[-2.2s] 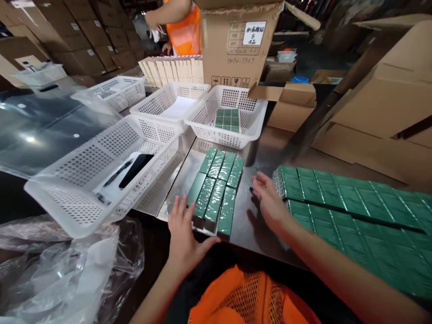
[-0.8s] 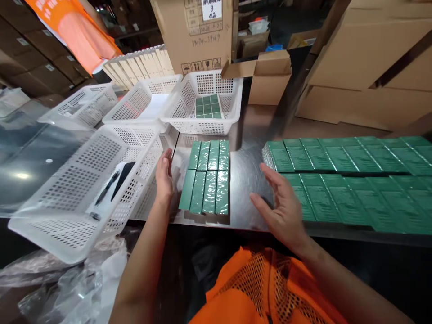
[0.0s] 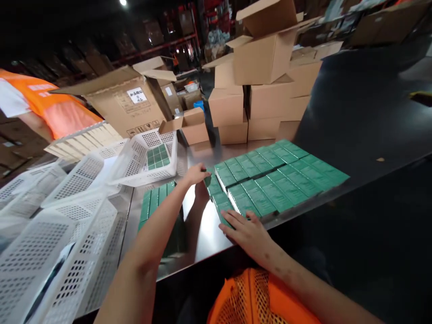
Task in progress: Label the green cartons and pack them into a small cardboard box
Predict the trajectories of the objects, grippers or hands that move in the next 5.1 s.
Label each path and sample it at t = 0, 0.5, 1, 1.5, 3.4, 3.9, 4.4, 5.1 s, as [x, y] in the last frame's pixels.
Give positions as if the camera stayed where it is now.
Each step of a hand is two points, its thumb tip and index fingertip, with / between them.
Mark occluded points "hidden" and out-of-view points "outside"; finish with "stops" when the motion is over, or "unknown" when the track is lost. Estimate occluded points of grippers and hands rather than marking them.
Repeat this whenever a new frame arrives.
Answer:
row of green cartons: [218, 194] [183, 217] hidden hidden hidden hidden hidden hidden
row of green cartons: [234, 185] [234, 185] [233, 187] [209, 204] hidden hidden hidden hidden
row of green cartons: [259, 176] [259, 176] [259, 176] [259, 176] [259, 176] [259, 176] [259, 180] [208, 210]
left hand: [209, 173]/[205, 172] [183, 183]/[180, 181] [209, 165]/[208, 163] [202, 174]/[200, 172] unknown
right hand: [233, 229]/[221, 229] [184, 252]/[181, 237] [248, 226]/[234, 215] [225, 231]/[211, 223] unknown

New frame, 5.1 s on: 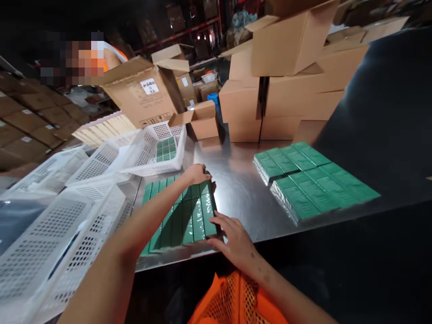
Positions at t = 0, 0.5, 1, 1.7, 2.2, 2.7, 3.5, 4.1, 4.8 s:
row of green cartons: [279, 181] [283, 182] [250, 194] [220, 207] [212, 204] hidden hidden hidden hidden
row of green cartons: [295, 176] [295, 176] [295, 176] [295, 176] [295, 176] [293, 179] [228, 203] [227, 205] hidden
row of green cartons: [311, 171] [311, 171] [311, 171] [311, 171] [311, 171] [311, 171] [311, 171] [311, 171] [314, 181]
left hand: [210, 176]/[205, 171] [243, 160]/[234, 156] [255, 161]/[256, 158] [219, 170]/[216, 170] [219, 171]/[214, 172] [284, 148]/[278, 150] [228, 169]/[222, 165] [228, 173]/[222, 167] [288, 159]/[283, 154]
right hand: [211, 239]/[208, 220] [319, 227]/[292, 204] [266, 228]/[260, 217] [230, 233]/[221, 216] [214, 245]/[219, 218] [342, 223]/[324, 209] [235, 235]/[231, 213] [231, 236]/[233, 212] [341, 212]/[333, 204]

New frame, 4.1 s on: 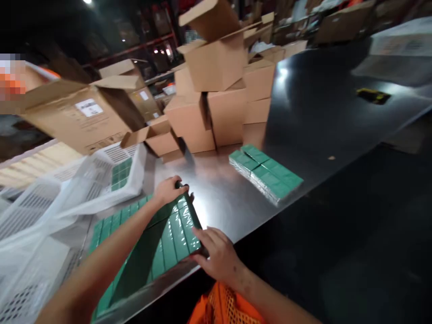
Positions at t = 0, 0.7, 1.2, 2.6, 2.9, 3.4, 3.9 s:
row of green cartons: [261, 176] [259, 178] [202, 214] hidden hidden hidden hidden
row of green cartons: [271, 167] [271, 167] [271, 167] [275, 169] [237, 186] [211, 209] [214, 209]
left hand: [187, 187]/[182, 181] [239, 161]/[235, 157] [195, 174]/[191, 172] unknown
right hand: [192, 257]/[191, 229] [278, 202]/[272, 196] [210, 228]/[210, 218] [298, 190]/[294, 178] [256, 206]/[254, 196] [213, 238]/[217, 223] [210, 241]/[218, 227]

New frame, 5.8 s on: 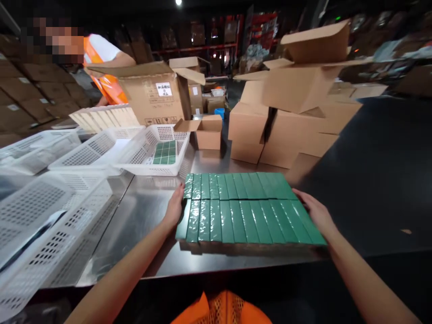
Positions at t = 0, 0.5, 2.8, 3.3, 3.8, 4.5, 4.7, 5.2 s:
block of green cartons: [244, 209] [243, 209] [247, 204] [244, 208] [241, 212] [257, 216] [251, 209] [253, 206]
left hand: [180, 189]/[184, 183] [191, 247]/[175, 201] [177, 233]/[182, 217] [178, 184]/[186, 181] [185, 191]/[188, 186] [190, 192]/[189, 183] [187, 191]/[188, 182] unknown

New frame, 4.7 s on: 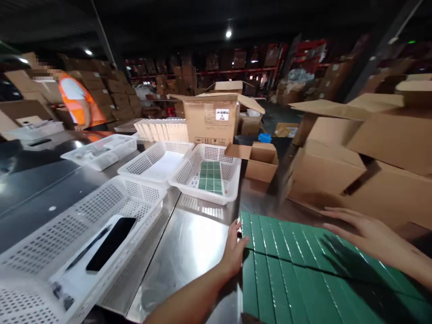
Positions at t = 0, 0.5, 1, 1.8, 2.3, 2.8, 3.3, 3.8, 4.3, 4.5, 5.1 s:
block of green cartons: [311, 274] [324, 277] stops
sheet of QR code labels: hidden hidden [189, 183] [231, 179] [204, 301] [247, 261] outside outside outside outside outside
QR code sticker: hidden hidden hidden hidden hidden hidden hidden hidden outside [259, 278] [246, 263]
QR code sticker: hidden hidden hidden hidden hidden hidden hidden hidden outside [230, 291] [225, 297]
QR code sticker: hidden hidden hidden hidden hidden hidden hidden hidden [232, 323] [221, 289] [215, 292]
QR code sticker: hidden hidden hidden hidden hidden hidden hidden hidden [214, 319] [211, 285] [206, 290]
right hand: [327, 225]/[321, 215] [187, 182]/[189, 183] [185, 175]/[188, 172] [253, 145]/[254, 137] [266, 286]/[242, 240] [249, 302]/[236, 270] outside/[254, 268] outside/[254, 302] outside [258, 282]/[263, 283] [244, 259]/[253, 243]

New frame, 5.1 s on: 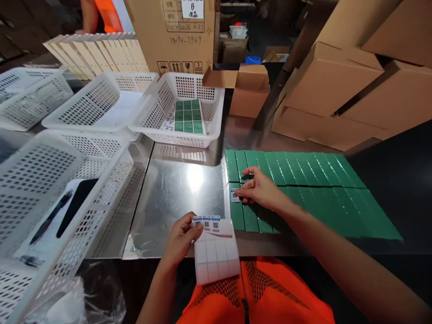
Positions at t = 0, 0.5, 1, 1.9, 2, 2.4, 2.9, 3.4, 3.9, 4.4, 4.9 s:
sheet of QR code labels: [216, 249] [228, 251] [238, 257] [243, 259] [247, 257] [255, 256] [257, 260] [265, 262] [269, 265] [266, 259] [265, 254]
QR code sticker: [216, 223] [230, 230] [240, 240] [247, 194] stops
QR code sticker: [207, 223] [219, 229] [227, 230] [233, 234] [238, 234] [275, 198] [260, 197] [266, 198] stops
QR code sticker: [198, 222] [208, 228] [217, 230] [222, 234] [225, 234] [233, 234] [235, 238] [250, 238] [264, 216] [274, 199] [278, 199]
left hand: [202, 223]/[197, 230] [215, 230]/[208, 238] [223, 232]/[215, 244] [230, 234]/[222, 246] [234, 235]/[226, 248] [243, 238]/[232, 249] [244, 241]/[235, 251] [256, 242]/[246, 248] [254, 247]/[257, 258] [247, 249]/[253, 257] [247, 243]/[252, 249]
right hand: [233, 192]/[242, 177] [235, 217]/[233, 211] [250, 227]/[252, 235] [247, 196]/[253, 182] [246, 216]/[246, 206] [278, 196]/[280, 196] [261, 194]/[264, 178] [257, 245]/[254, 232] [303, 272]/[294, 277] [274, 196]/[274, 178] [283, 208]/[280, 190]

